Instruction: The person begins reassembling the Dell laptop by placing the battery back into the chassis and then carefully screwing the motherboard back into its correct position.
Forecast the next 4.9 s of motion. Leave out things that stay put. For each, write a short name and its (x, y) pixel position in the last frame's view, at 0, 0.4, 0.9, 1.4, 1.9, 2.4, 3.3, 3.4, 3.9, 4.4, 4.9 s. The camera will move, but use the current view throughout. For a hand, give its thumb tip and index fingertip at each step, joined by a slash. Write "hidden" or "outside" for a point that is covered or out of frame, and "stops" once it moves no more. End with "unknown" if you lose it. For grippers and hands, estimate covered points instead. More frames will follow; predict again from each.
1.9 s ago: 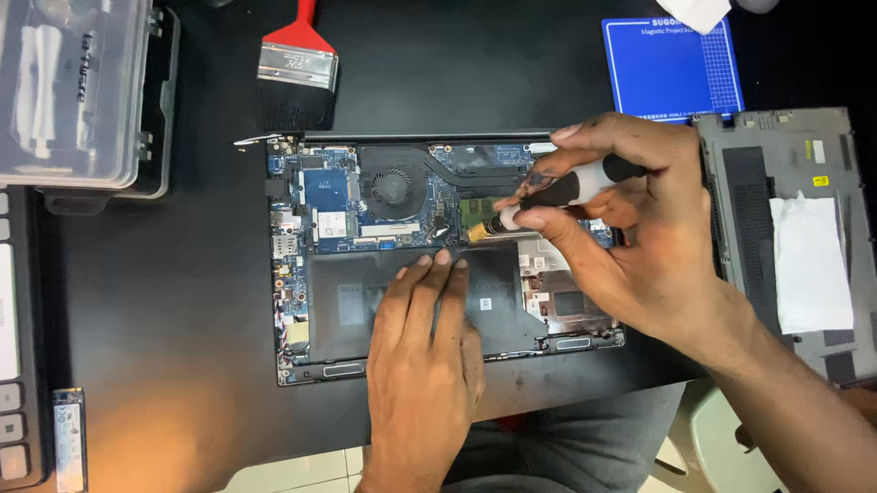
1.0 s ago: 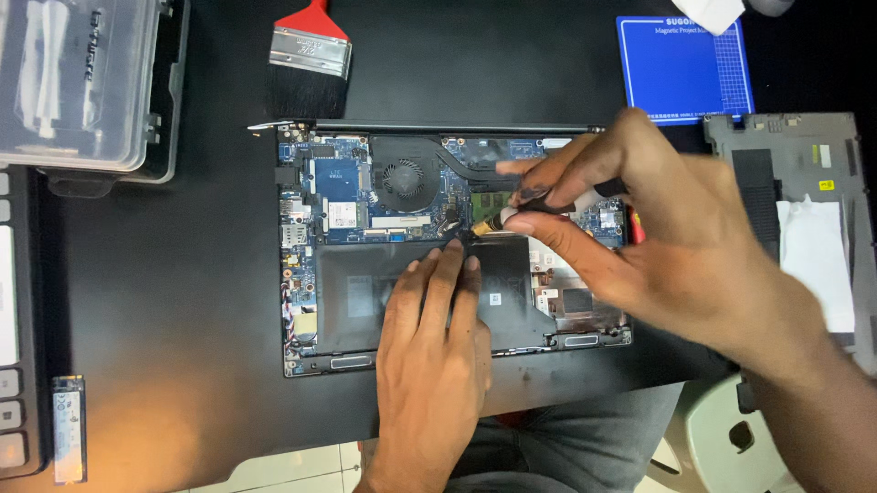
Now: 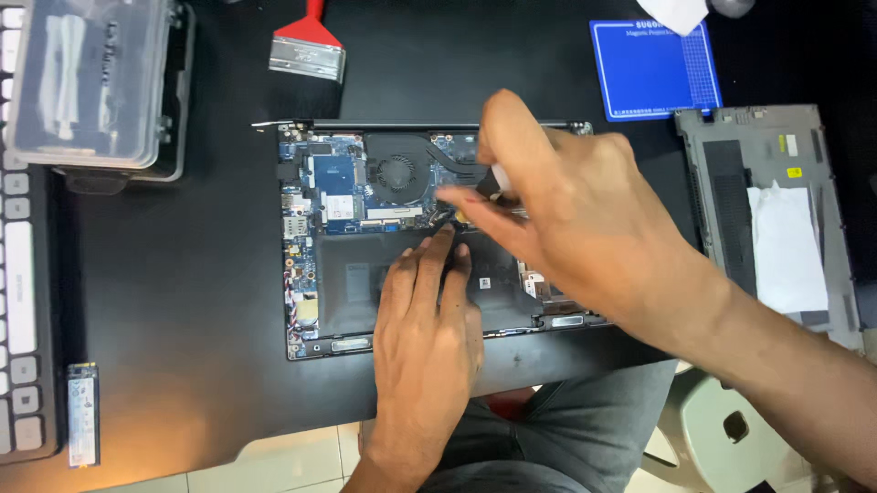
black and white screwdriver: (492, 183) (499, 179) (510, 164) (507, 167) (492, 171) (493, 190) (516, 173) (520, 174) (588, 192) (634, 262) (635, 266)
left hand: (449, 298)/(461, 251) (448, 294)/(458, 251) (452, 300)/(458, 251) (449, 301)/(460, 251) (448, 294)/(456, 251) (449, 291)/(457, 251) (454, 287)/(459, 247) (459, 290)/(461, 247) (452, 270)/(453, 256) (490, 262)/(487, 253) (482, 250)/(491, 251)
right hand: (446, 194)/(502, 166) (443, 216)/(506, 163) (453, 208)/(507, 151) (502, 191)/(498, 143) (452, 227)/(482, 163) (486, 232)/(482, 180) (489, 198)/(528, 154) (490, 200)/(529, 156) (581, 207)/(584, 198) (671, 272)/(745, 267) (668, 268)/(682, 273)

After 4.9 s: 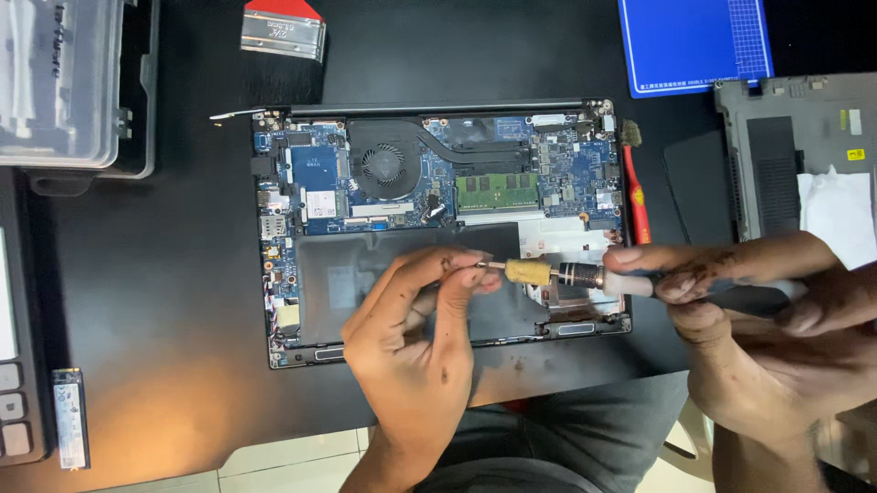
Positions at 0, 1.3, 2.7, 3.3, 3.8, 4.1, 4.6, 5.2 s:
black and white screwdriver: (644, 286) (642, 283) (505, 195) (503, 191) (507, 183) (513, 181) stops
left hand: (463, 266)/(474, 267) (431, 280)/(461, 282) (400, 258)/(443, 217) (414, 250)/(442, 222) (416, 250)/(442, 219) (419, 249)/(444, 218) (419, 248)/(444, 217) (428, 241)/(434, 228)
right hand: (684, 292)/(701, 297) (679, 287)/(675, 293) (470, 218)/(489, 198) (468, 215)/(483, 195) (470, 210)/(492, 184) (472, 208)/(500, 186) stops

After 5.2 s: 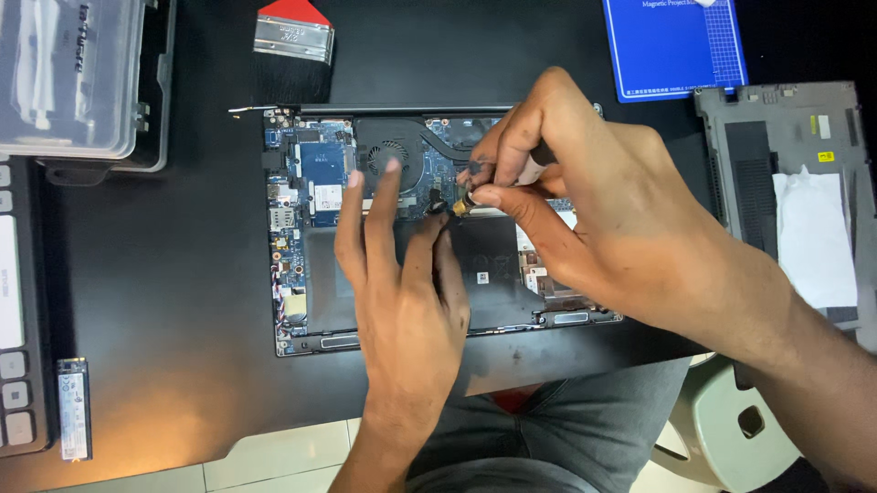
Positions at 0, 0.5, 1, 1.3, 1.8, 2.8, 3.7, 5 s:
black and white screwdriver: (523, 168) (526, 171) (525, 164) (503, 162) (502, 154) (495, 154) (498, 164) (495, 179)
left hand: (436, 231)/(442, 218) (453, 260)/(450, 230) (450, 270)/(448, 228) (452, 274)/(449, 226) (446, 266)/(447, 226) (444, 263)/(441, 212) (447, 263)/(439, 215) (452, 267)/(431, 218)
right hand: (485, 196)/(511, 171) (487, 197)/(513, 175) (484, 197)/(514, 158) (469, 200)/(498, 149) (449, 174)/(504, 140) (464, 155)/(479, 128) (463, 192)/(488, 150) (428, 197)/(500, 144)

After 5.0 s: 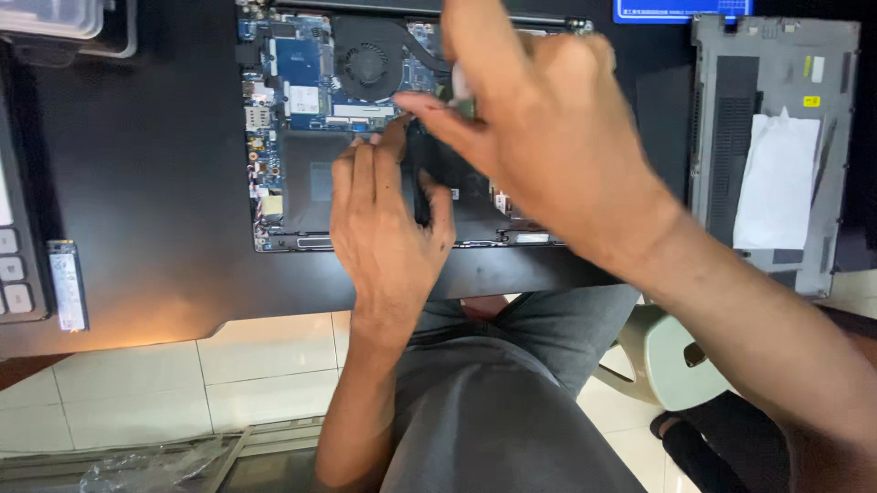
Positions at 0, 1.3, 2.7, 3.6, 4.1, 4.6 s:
black and white screwdriver: (460, 86) (460, 73) hidden (501, 73) (712, 172) (727, 156)
left hand: (421, 179)/(402, 127) (420, 179)/(398, 127) (424, 172)/(403, 124) (427, 147)/(414, 81) (425, 110)/(430, 109) (471, 106)/(455, 92)
right hand: (397, 103)/(464, 47) (393, 100)/outside (398, 84)/(446, 4) (441, 114)/(511, 55) (694, 157)/(772, 165) (747, 149)/(782, 167)

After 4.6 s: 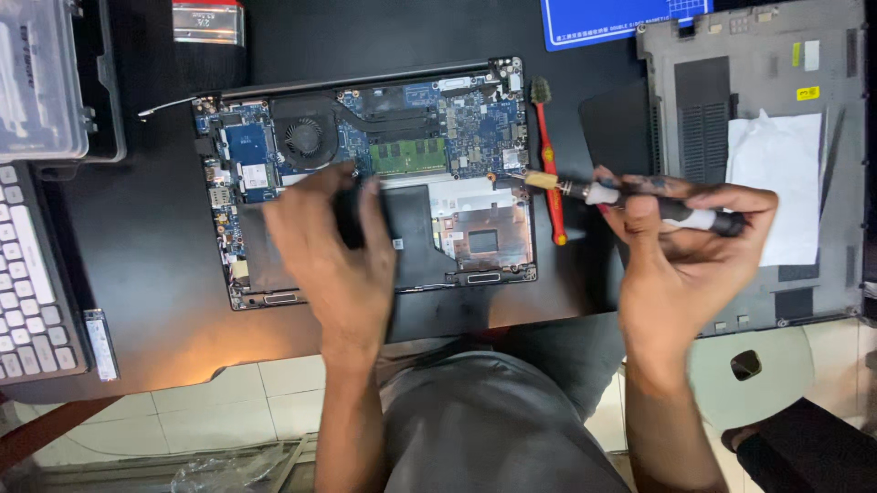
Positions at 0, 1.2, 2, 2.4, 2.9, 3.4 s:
black and white screwdriver: (634, 201) (650, 262) (628, 279) (637, 262) (672, 218) (581, 173)
left hand: (370, 181)/(348, 173) (467, 233)/(465, 227) (493, 251)/(496, 241) (500, 266)/(508, 236) (470, 236)/(466, 218) (493, 238)/(482, 201)
right hand: (646, 197)/(700, 208) (655, 265)/(742, 278) (635, 285)/(713, 290) (647, 282)/(728, 270) (683, 221)/(795, 198) (556, 186)/(609, 139)

